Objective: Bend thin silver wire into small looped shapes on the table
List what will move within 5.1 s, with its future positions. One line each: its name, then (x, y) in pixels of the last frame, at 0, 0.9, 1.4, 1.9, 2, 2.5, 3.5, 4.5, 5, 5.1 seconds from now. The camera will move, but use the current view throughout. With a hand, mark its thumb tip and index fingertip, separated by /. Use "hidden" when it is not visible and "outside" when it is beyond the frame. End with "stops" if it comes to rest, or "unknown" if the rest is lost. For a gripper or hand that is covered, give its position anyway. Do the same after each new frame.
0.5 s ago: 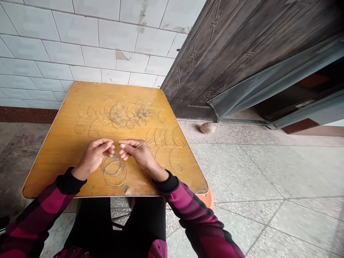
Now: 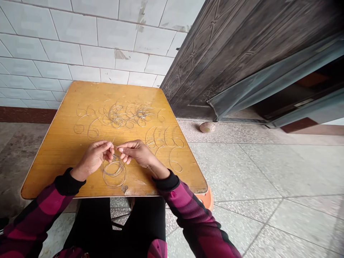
thin silver wire piece: (114, 145) (119, 148) (121, 150) (125, 133) (120, 130) (119, 135) (129, 138) stops
thin silver wire piece: hidden hidden hidden hidden hidden hidden hidden (120, 170) (129, 144) (128, 145)
left hand: (112, 144)/(111, 149) (118, 153)/(115, 161) (120, 156)/(116, 163) (117, 151)/(114, 158) (115, 148)/(112, 154) (115, 147)/(113, 153) (110, 143)/(110, 143) (111, 144)/(111, 144) (116, 153)/(115, 142) (115, 155)/(118, 145)
right hand: (119, 149)/(117, 150) (121, 145)/(119, 146) (120, 144)/(119, 144) (146, 126)/(145, 125) (147, 131)/(145, 130) (125, 159)/(122, 159) (120, 171)/(119, 166) (123, 173)/(121, 175) (133, 145)/(133, 147) (133, 144)/(133, 146)

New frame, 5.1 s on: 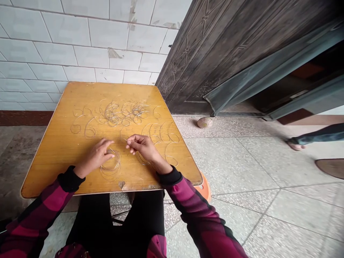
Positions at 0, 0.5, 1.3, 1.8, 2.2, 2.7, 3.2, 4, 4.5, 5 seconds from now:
thin silver wire piece: (124, 142) (128, 141) (112, 148) (107, 148) (111, 138) (107, 140) (101, 125) (114, 135) (117, 148) (115, 148)
left hand: (112, 152)/(114, 143) (110, 153)/(115, 154) (111, 146)/(111, 147) (99, 137)/(96, 137) (92, 133)/(91, 133) (105, 139)/(105, 142) (99, 139)/(99, 141) (105, 141)/(106, 144) (117, 152)/(116, 159) (118, 151)/(115, 156)
right hand: (127, 141)/(128, 143) (137, 136)/(139, 140) (116, 152)/(114, 151) (117, 155)/(115, 156) (121, 150)/(120, 150) (127, 141)/(127, 134) (119, 150)/(114, 147) (128, 143)/(125, 145) (119, 146)/(118, 146) (116, 149)/(116, 144)

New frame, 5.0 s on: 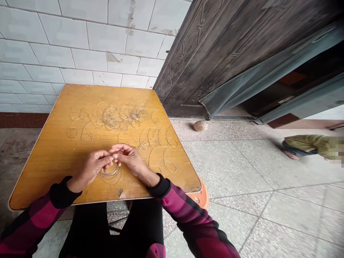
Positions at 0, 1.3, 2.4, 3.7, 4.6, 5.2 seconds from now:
thin silver wire piece: (113, 154) (124, 150) (99, 134) (104, 134) (110, 145) (110, 145)
left hand: (115, 157)/(113, 162) (119, 163)/(114, 170) (101, 144)/(100, 146) (104, 145)/(107, 146) (108, 150)/(108, 155) (108, 150)/(109, 153)
right hand: (113, 155)/(113, 150) (131, 140)/(132, 139) (115, 156)/(113, 152) (113, 147)/(104, 146) (114, 146)/(111, 148) (114, 145)/(111, 148)

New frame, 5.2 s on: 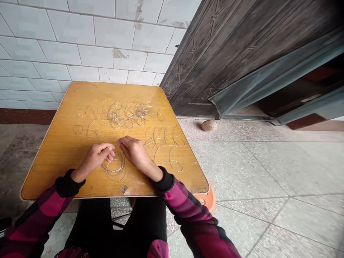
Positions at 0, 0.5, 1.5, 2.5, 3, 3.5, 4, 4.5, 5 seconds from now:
thin silver wire piece: (116, 142) (114, 144) (108, 130) (128, 138) (127, 139) (127, 139) (127, 139) (127, 139) hidden
thin silver wire piece: hidden hidden hidden hidden hidden (119, 170) (119, 169) (124, 149) (115, 149)
left hand: (113, 147)/(115, 150) (111, 148)/(112, 152) (110, 143)/(112, 147) (113, 148)/(113, 147) (111, 153)/(112, 154) (112, 152)/(113, 156) (113, 158)/(115, 153) (116, 157)/(113, 163) (112, 151)/(114, 149)
right hand: (119, 143)/(117, 145) (118, 144)/(115, 146) (119, 146)/(121, 143) (133, 141)/(135, 139) (125, 178)/(123, 177) (122, 172)/(121, 175) (121, 172)/(120, 169) (131, 150)/(130, 153) (120, 152)/(115, 151)

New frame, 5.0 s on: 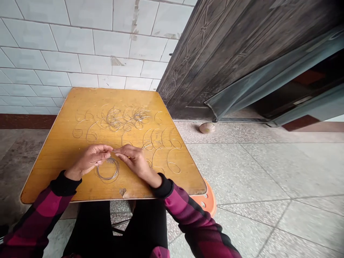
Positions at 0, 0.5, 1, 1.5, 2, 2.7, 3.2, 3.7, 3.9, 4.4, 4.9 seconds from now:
thin silver wire piece: (113, 151) (115, 153) (112, 154) (106, 150) (104, 150) (107, 140) (98, 134) (104, 127) (104, 128) (107, 136) (110, 141)
left hand: (111, 153)/(112, 152) (113, 154)/(113, 153) (111, 152)/(108, 155) (96, 140)/(93, 142) (85, 132)/(81, 135) (113, 149)/(113, 149) (107, 145)/(107, 147) (107, 145)/(109, 145) (106, 144)/(109, 144) (108, 144)/(111, 148) (109, 146)/(110, 152)
right hand: (118, 155)/(114, 153) (114, 156)/(113, 156) (113, 159)/(113, 160) (115, 160)/(116, 161) (116, 159)/(118, 162) (120, 154)/(115, 151) (122, 151)/(120, 149) (117, 149)/(112, 145) (117, 147)/(110, 141) (118, 149)/(111, 141) (117, 145)/(113, 144)

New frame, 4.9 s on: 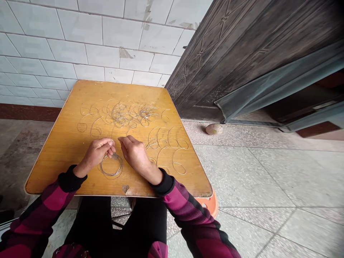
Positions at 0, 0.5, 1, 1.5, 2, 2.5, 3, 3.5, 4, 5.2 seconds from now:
thin silver wire piece: (116, 138) (116, 136) (114, 128) (131, 139) stops
thin silver wire piece: hidden hidden hidden hidden hidden hidden (118, 166) (126, 152) (133, 143) (113, 153)
left hand: (115, 143)/(115, 148) (112, 140)/(113, 144) (111, 139)/(112, 140) (112, 141)/(112, 140) (110, 141)/(111, 141) (110, 141)/(111, 142) (112, 144)/(113, 144) (118, 154)/(118, 154) (117, 164)/(121, 160) (109, 146)/(108, 147)
right hand: (122, 142)/(118, 140) (120, 141)/(117, 139) (120, 140)/(119, 139) (139, 142)/(139, 143) (139, 142)/(138, 142) (114, 178)/(115, 180) (122, 168)/(120, 169) (131, 147)/(132, 149) (138, 146)/(139, 148) (117, 157)/(114, 158)

